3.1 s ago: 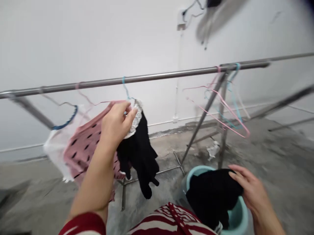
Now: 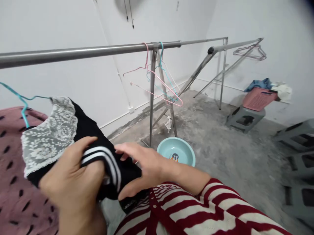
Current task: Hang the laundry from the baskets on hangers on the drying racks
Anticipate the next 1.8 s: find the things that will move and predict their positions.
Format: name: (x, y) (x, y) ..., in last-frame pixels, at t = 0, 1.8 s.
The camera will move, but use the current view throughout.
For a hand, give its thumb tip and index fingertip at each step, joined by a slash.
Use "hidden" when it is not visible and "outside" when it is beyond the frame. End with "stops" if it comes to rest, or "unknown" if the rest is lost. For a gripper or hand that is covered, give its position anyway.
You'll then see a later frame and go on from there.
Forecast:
black garment with white-striped trim: (115, 175) (125, 183)

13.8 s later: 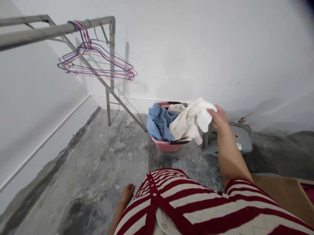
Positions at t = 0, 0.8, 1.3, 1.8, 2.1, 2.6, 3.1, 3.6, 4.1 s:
white textured top: (201, 115) (124, 138) (93, 208) outside outside outside (81, 233) (85, 234) outside
left hand: (139, 185)/(137, 189) (122, 170)/(110, 160) outside outside outside outside outside outside outside
right hand: (206, 110)/(207, 109) (125, 120)/(112, 127) (113, 179)/(112, 175) outside outside outside/(70, 233) (75, 216)/(80, 205) outside/(74, 224) (87, 228)/(97, 220)

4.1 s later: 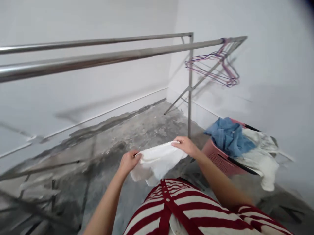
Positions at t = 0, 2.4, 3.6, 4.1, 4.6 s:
white textured top: (157, 161) (158, 150) (148, 141) (150, 143) (142, 148)
left hand: (140, 154)/(139, 157) (151, 140)/(148, 139) (131, 144)/(122, 141) (125, 127)/(122, 125) (166, 134)/(162, 138)

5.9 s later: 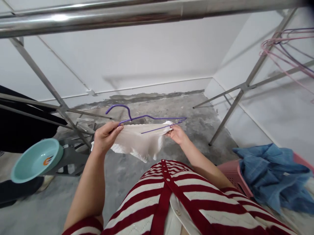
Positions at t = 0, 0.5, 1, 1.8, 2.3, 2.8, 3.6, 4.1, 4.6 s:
white textured top: (139, 140) (145, 135) (161, 138) (139, 143) (127, 155) (115, 151) (115, 144) (111, 140) (101, 150)
purple wire hanger: (133, 125) (135, 127) (145, 132) (134, 134) (132, 128) (125, 126) (94, 133) (102, 130) (65, 118)
left hand: (122, 128)/(123, 127) (122, 131)/(123, 129) (135, 136)/(135, 134) (121, 137)/(122, 137) (83, 158)/(79, 147) (53, 160)/(66, 157) (78, 141)/(81, 140) (88, 137)/(90, 137) (72, 148)/(71, 142)
right hand: (169, 127)/(170, 126) (182, 118)/(184, 119) (187, 123)/(189, 116) (174, 128)/(172, 127) (155, 134)/(159, 134) (148, 132)/(150, 132) (157, 119)/(159, 119) (144, 118)/(142, 117) (91, 135)/(101, 132)

